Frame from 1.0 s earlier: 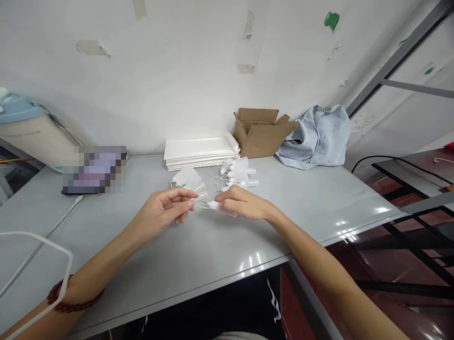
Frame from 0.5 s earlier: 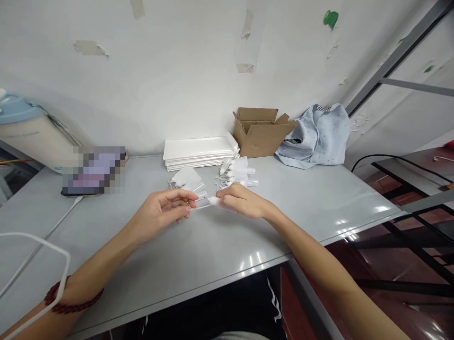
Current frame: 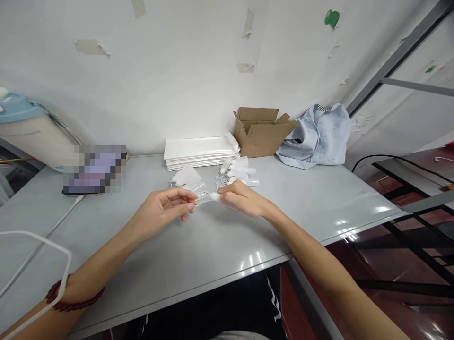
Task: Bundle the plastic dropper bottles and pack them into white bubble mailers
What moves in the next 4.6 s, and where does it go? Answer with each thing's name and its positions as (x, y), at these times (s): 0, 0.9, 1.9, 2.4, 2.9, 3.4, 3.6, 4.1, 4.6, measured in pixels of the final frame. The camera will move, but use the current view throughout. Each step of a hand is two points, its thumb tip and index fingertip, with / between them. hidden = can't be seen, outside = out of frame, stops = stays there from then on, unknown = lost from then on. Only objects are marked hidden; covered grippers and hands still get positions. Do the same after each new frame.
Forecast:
translucent dropper bottle with white cap: (223, 199) (223, 199) (217, 209) (219, 212) (217, 218) (217, 209) (217, 210) (209, 201) (209, 201)
left hand: (196, 204)/(197, 202) (196, 199)/(196, 196) (198, 205)/(201, 208) (200, 211)/(202, 218) (201, 217)/(204, 226) (202, 210)/(203, 204) (199, 205)/(200, 209) (196, 204)/(194, 209) (196, 204)/(194, 211)
right hand: (222, 195)/(234, 203) (221, 196)/(234, 203) (217, 207)/(231, 212) (216, 211)/(232, 211) (214, 217)/(229, 214) (214, 206)/(228, 211) (214, 206)/(226, 214) (205, 197)/(207, 201) (204, 198)/(206, 202)

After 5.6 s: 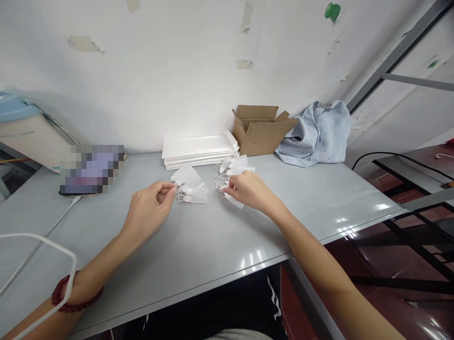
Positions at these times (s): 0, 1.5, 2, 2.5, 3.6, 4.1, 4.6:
translucent dropper bottle with white cap: (195, 198) (196, 211) stops
translucent dropper bottle with white cap: (233, 199) (224, 197) (217, 201) (216, 200) (215, 202) stops
left hand: (177, 189)/(176, 190) (173, 189)/(162, 210) (199, 203)/(201, 194) (194, 195)/(200, 194) (194, 199)/(191, 210) (195, 199)/(191, 212) (197, 202)/(193, 217)
right hand: (225, 189)/(236, 195) (220, 200)/(224, 200) (210, 200)/(210, 205) (208, 206)/(210, 205) (207, 210)/(209, 206) (206, 211)/(209, 207) (206, 210)/(207, 211)

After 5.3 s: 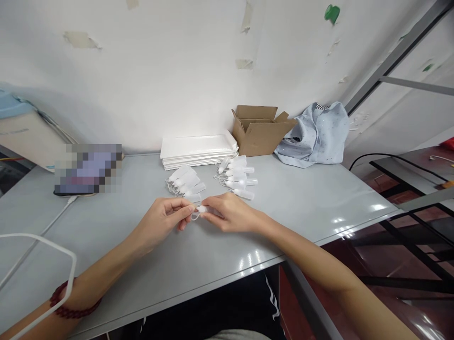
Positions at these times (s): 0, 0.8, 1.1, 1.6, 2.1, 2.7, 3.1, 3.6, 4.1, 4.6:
translucent dropper bottle with white cap: (211, 211) (210, 206) (210, 208) (210, 203) (190, 200) (193, 201) (193, 201) hidden hidden hidden
translucent dropper bottle with white cap: hidden hidden hidden hidden (221, 194) (219, 194) (216, 197) (216, 202) (216, 203) (213, 205)
left hand: (197, 207)/(190, 223) (196, 202)/(191, 213) (198, 205)/(191, 218) (190, 191)/(192, 209) (178, 191)/(172, 200) (183, 192)/(183, 194) (195, 204)/(196, 200) (194, 200)/(190, 213) (196, 201)/(191, 214) (197, 204)/(194, 216)
right hand: (202, 215)/(203, 213) (202, 211)/(204, 207) (203, 213)/(204, 209) (202, 207)/(203, 203) (213, 203)/(212, 189) (214, 196)/(213, 196) (210, 197)/(209, 201) (209, 205)/(209, 209) (208, 207)/(208, 210) (203, 210)/(207, 211)

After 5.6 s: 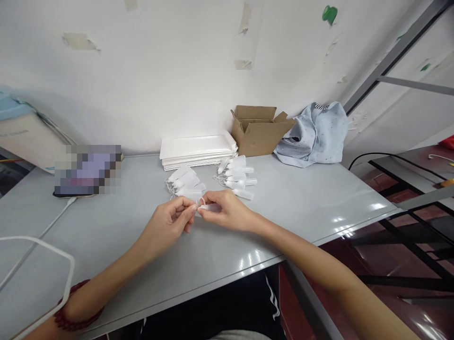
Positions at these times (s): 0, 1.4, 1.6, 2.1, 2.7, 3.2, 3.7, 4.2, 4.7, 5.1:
translucent dropper bottle with white cap: (211, 208) (205, 200) (205, 201) (203, 199) (203, 201) (202, 199) (189, 194) stops
translucent dropper bottle with white cap: (243, 195) (243, 195) (243, 195) (243, 195) (243, 195) (243, 195) (243, 194) (242, 193) (243, 194) (230, 203)
left hand: (199, 207)/(196, 218) (190, 201)/(187, 208) (190, 201)/(187, 209) (182, 189)/(183, 204) (189, 200)/(185, 212) (187, 196)/(183, 207) (175, 186)/(171, 196) (176, 187)/(173, 195) (176, 186)/(173, 186) (181, 190)/(180, 189)
right hand: (200, 212)/(203, 213) (201, 201)/(202, 205) (200, 201)/(202, 207) (200, 201)/(199, 204) (198, 203)/(200, 208) (197, 203)/(202, 208) (234, 184)/(235, 189) (238, 194)/(243, 190) (240, 196)/(245, 193) (229, 204)/(238, 203)

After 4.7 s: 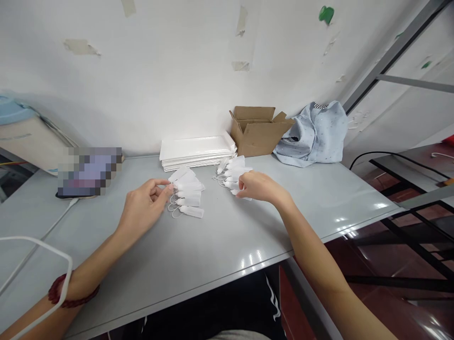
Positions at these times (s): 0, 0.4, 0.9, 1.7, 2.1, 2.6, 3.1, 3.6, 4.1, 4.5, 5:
translucent dropper bottle with white cap: (242, 194) (229, 203) (220, 214) (220, 204) (217, 203) (216, 205) (216, 205) (215, 205) (215, 205) (214, 208) (212, 212)
left hand: (175, 187)/(172, 187) (180, 191)/(179, 190) (200, 211)/(204, 199) (197, 206)/(195, 207) (197, 209)/(194, 213) (196, 206)/(197, 209) (197, 207)/(198, 211) (196, 206)/(197, 211) (197, 206)/(198, 212) (198, 210)/(198, 215) (200, 215)/(200, 221)
right hand: (240, 196)/(244, 193) (228, 205)/(237, 203) (216, 213)/(222, 215) (215, 202)/(222, 211) (209, 202)/(217, 210) (209, 206)/(219, 213) (209, 205)/(214, 212) (206, 205)/(215, 213) (206, 206)/(213, 213) (207, 209)/(211, 216) (205, 215)/(213, 220)

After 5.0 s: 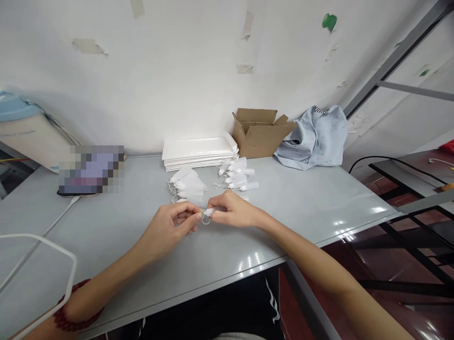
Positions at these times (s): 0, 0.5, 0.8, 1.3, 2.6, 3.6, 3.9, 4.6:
translucent dropper bottle with white cap: (216, 212) (214, 209) (215, 208) (215, 208) (215, 210) (215, 211) (215, 211) (196, 205)
translucent dropper bottle with white cap: (249, 186) (249, 186) (249, 186) (249, 186) (249, 186) (249, 186) (249, 186) (238, 200)
left hand: (203, 215)/(202, 222) (201, 210)/(201, 215) (199, 210)/(199, 216) (198, 210)/(199, 216) (199, 211)/(199, 220) (200, 213)/(201, 223) (199, 213)/(199, 221) (176, 193)/(167, 207)
right hand: (207, 216)/(215, 221) (208, 210)/(208, 216) (208, 210)/(209, 216) (208, 209)/(211, 216) (208, 211)/(214, 219) (210, 214)/(212, 219) (208, 214)/(210, 219) (239, 206)/(240, 198)

